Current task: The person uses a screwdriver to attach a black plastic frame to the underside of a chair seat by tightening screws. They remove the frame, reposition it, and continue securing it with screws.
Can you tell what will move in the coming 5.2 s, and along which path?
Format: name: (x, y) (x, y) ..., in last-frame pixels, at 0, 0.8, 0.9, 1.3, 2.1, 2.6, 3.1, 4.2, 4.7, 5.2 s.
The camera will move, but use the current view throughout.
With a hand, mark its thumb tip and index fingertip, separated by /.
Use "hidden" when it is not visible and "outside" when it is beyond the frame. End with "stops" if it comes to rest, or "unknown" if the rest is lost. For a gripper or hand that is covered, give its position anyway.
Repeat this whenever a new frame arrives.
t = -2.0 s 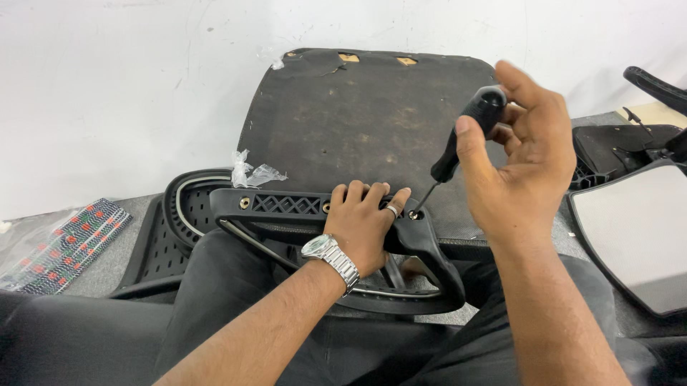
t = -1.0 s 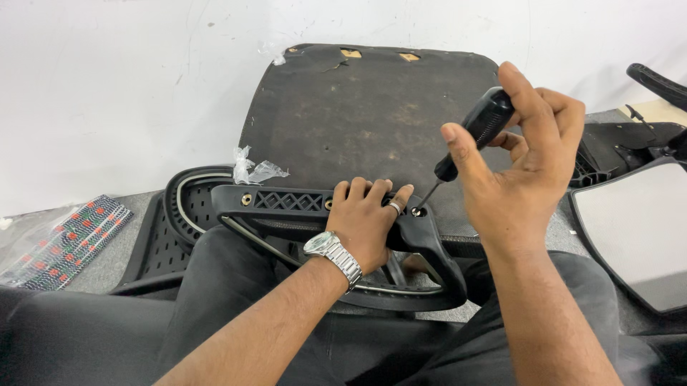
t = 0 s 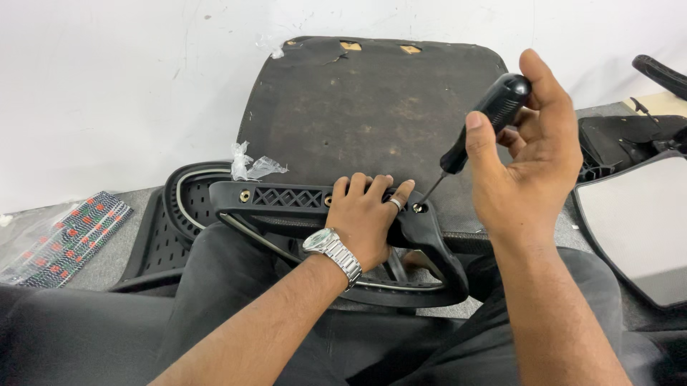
black-handled screwdriver: (470, 139) (441, 173) (432, 189) (425, 189) (425, 191) (425, 192) (421, 194) (423, 187) (417, 195) (420, 193)
left hand: (392, 242)/(410, 180) (387, 234)/(408, 179) (385, 234)/(408, 180) (382, 232)/(407, 181) (382, 233)/(397, 205) (383, 234)/(403, 193) (386, 231)/(393, 215) (384, 231)/(395, 206) (385, 228)/(392, 216) (385, 229)/(397, 204)
right hand: (483, 125)/(529, 74) (419, 183)/(443, 186) (410, 199)/(438, 204) (416, 202)/(432, 204) (421, 200)/(435, 206) (421, 200)/(435, 203) (419, 208)/(432, 202) (415, 196)/(434, 195) (421, 206)/(423, 196) (423, 209)/(433, 201)

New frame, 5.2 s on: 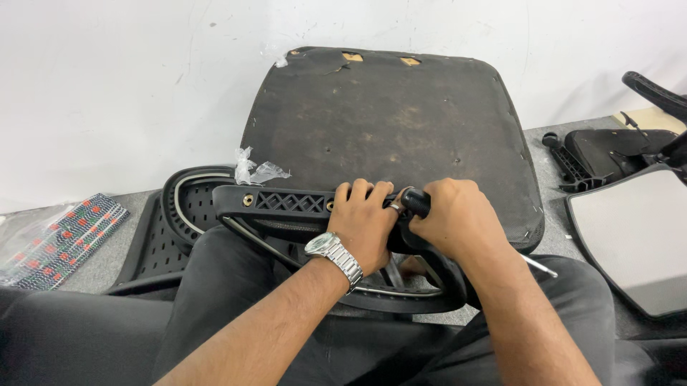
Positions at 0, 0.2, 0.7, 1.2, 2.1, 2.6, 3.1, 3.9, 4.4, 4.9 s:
black-handled screwdriver: (418, 202) (413, 208) (476, 178) (533, 204) outside outside outside (440, 219) (425, 212) (422, 204)
black plastic loop armrest frame: (321, 209) (321, 210) (324, 211) (336, 212) (358, 202) (358, 202) (358, 202) (336, 211) (331, 212) (320, 198)
brass-coloured screw with black head: hidden hidden (445, 195) (489, 215) (681, 384) hidden hidden hidden hidden hidden
left hand: (382, 237)/(395, 212) (386, 232)/(396, 216) (382, 242)/(411, 189) (401, 244)/(411, 184) (664, 370)/(685, 370) outside outside (395, 221)/(399, 192) (322, 251)/(327, 188) (304, 208)/(316, 175)
right hand: (420, 217)/(430, 210) (419, 215)/(426, 207) (459, 198)/(468, 190) (506, 221)/(514, 214) outside outside outside (416, 239)/(444, 203) (409, 246)/(434, 198) (399, 239)/(429, 196)

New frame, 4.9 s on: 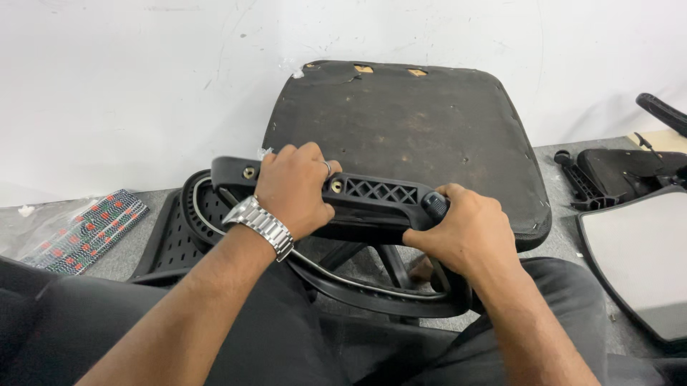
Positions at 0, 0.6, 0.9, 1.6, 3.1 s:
black-handled screwdriver: (435, 206) (400, 173) (391, 165) (275, 198) (212, 190)
black plastic loop armrest frame: (339, 195) (273, 131) (265, 121) (129, 128) (171, 165)
left hand: (323, 206)/(336, 176) (249, 157)/(230, 109) (216, 198)/(181, 214) (114, 225)/(102, 243) (159, 215)/(116, 225)
right hand: (412, 238)/(442, 200) (362, 192)/(390, 201) (354, 178)/(374, 184) (243, 224)/(264, 215) (220, 200)/(222, 206)

